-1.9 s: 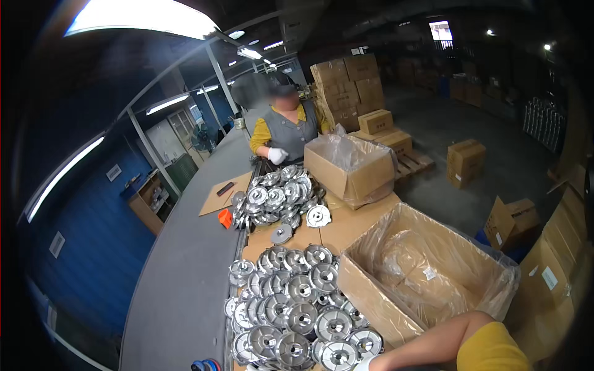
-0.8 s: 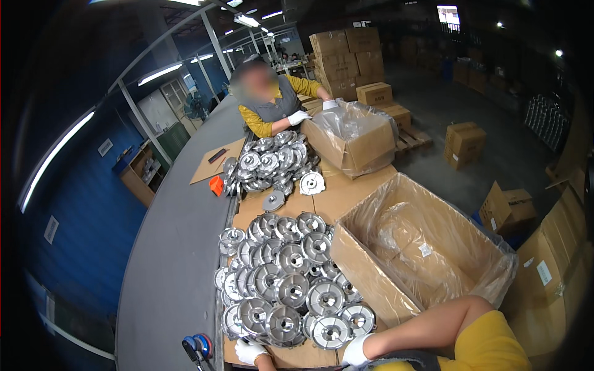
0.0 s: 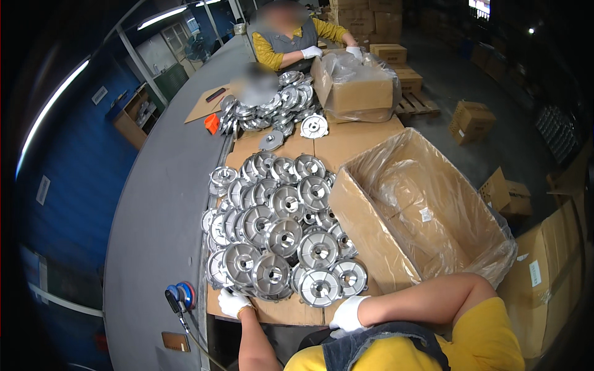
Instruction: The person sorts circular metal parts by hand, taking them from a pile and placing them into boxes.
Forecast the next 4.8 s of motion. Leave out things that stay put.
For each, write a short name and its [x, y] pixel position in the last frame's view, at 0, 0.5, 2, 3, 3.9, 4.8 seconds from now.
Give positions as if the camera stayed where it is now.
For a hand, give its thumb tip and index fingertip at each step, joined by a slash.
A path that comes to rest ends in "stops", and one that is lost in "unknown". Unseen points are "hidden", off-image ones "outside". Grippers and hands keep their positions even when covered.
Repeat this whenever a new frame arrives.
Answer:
round silver metal cover: [319, 288] [319, 288] [306, 258] [312, 288] [397, 211] [394, 188]
left hand: [232, 292]/[228, 291] [233, 287]/[231, 291] [240, 290]/[236, 289] [284, 299]/[277, 283] [336, 305]/[334, 278] [324, 303]/[332, 285]
right hand: [334, 339]/[341, 330] [335, 338]/[341, 329] [330, 238]/[297, 234] [347, 260]/[321, 244] [406, 214]/[404, 197] [391, 195]/[404, 183]

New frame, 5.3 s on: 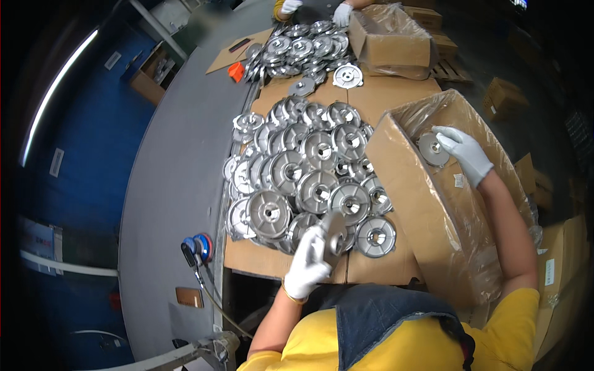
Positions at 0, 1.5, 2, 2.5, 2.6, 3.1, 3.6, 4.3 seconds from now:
round silver metal cover: [331, 237] [320, 245] [344, 269] [335, 244] [331, 243] [281, 276] [267, 263] [266, 263]
left hand: [328, 268]/[325, 227] [259, 233]/[314, 214] [311, 234]/[334, 235] [224, 214]/[225, 210] [214, 212]/[213, 208] [220, 206]/[217, 207] [233, 277]/[231, 272] [263, 280]/[262, 277]
right hand: [441, 139]/[435, 131] [342, 216]/[334, 207] [345, 238]/[344, 240] [343, 234]/[345, 229] [340, 235]/[344, 229] [285, 275]/[295, 269] [273, 263]/[273, 260] [272, 261]/[273, 259]

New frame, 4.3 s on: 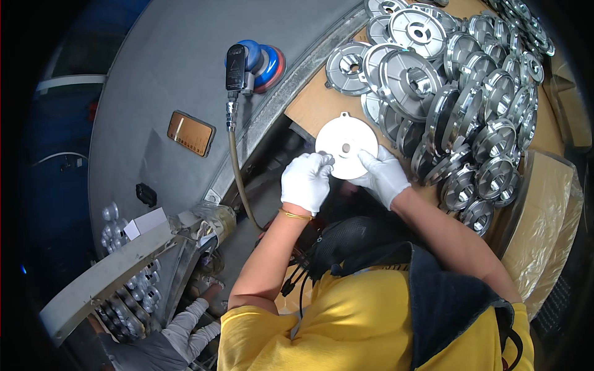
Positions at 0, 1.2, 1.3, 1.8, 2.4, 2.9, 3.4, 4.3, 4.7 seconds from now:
left hand: [329, 168]/[330, 164] [320, 143]/[322, 137] [323, 150]/[323, 145] [344, 193]/[346, 188] [327, 169]/[330, 162] [338, 170]/[339, 166] [322, 159]/[320, 158] [329, 164]/[327, 162] [333, 166]/[333, 164]
right hand: [359, 152]/[356, 147] [361, 153]/[357, 147] [362, 153]/[358, 147] [366, 146]/[359, 141] [356, 149]/[345, 157] [359, 147]/[349, 154] stops

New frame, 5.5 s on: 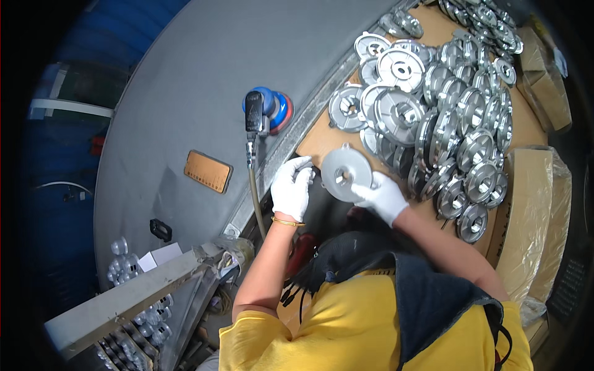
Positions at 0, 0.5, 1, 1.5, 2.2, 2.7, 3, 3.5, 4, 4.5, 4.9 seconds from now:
round silver metal cover: [346, 174] [389, 185] [412, 177] [482, 240] [564, 229] [525, 215] [521, 215] [526, 216] [530, 218] stops
round silver metal cover: [482, 182] [482, 182] [482, 182] [482, 182] [482, 182] [482, 182] [482, 182] [480, 181] [517, 234] [552, 232] [520, 241]
left hand: [307, 170]/[307, 160] [334, 161]/[330, 139] [369, 196]/[381, 181] [419, 217]/[444, 186] [472, 235]/[477, 217] [450, 237]/[453, 220] [455, 211]/[467, 198] [468, 200]/[478, 184] [507, 204]/[506, 196] [458, 242]/[475, 222] [451, 234]/[469, 225]
right hand: [355, 186]/[355, 183] [397, 201]/[397, 191] [464, 170]/[422, 161] [505, 191]/[474, 169] [564, 228]/[567, 215] [526, 206]/[537, 199] [510, 215]/[517, 199] [549, 215]/[548, 203] [535, 242]/[533, 219] [566, 235]/[564, 226] [530, 233]/[530, 227]

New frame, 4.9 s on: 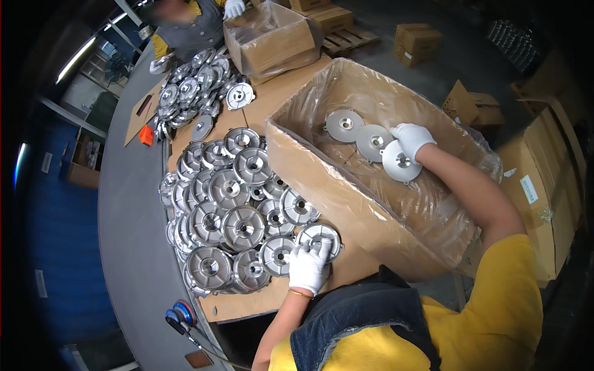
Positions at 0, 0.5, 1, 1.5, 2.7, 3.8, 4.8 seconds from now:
round silver metal cover: [318, 243] [298, 253] [276, 260] [317, 184] [427, 186] stops
round silver metal cover: [300, 205] [300, 205] [300, 205] [300, 205] [276, 234] [384, 106] [352, 124]
left hand: [324, 262]/[327, 240] [287, 262]/[283, 241] [250, 281]/[256, 257] [282, 246]/[278, 224] [264, 238]/[262, 221] [402, 251]/[396, 196] [220, 291]/[208, 271]
right hand: [400, 140]/[396, 135] [382, 156]/[376, 147] [313, 202]/[307, 194] [347, 168]/[337, 141] [379, 172]/[374, 164] [407, 107]/[399, 98] [339, 130]/[345, 129]

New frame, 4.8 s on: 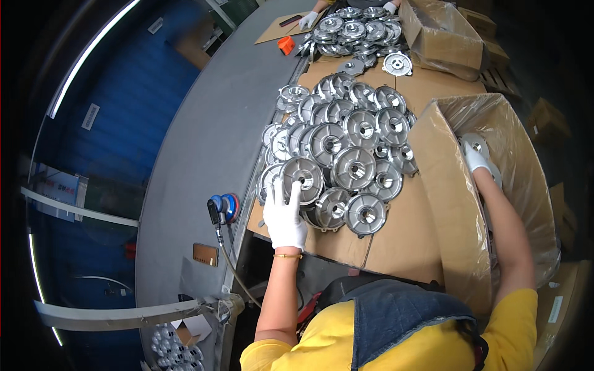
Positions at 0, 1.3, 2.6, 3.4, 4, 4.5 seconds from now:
round silver metal cover: [302, 181] [362, 202] hidden hidden hidden hidden
round silver metal cover: hidden [297, 189] [327, 200] [347, 225] [352, 200] [295, 247]
left hand: [292, 208]/[297, 183] [343, 225]/[337, 205] [296, 204]/[320, 189] [340, 236]/[336, 211] [277, 216]/[278, 202] [267, 223]/[262, 219]
right hand: [463, 148]/[466, 151] [390, 215]/[380, 181] [476, 170]/[481, 158] [383, 210]/[357, 195] [374, 191]/[368, 188] [303, 243]/[304, 242]

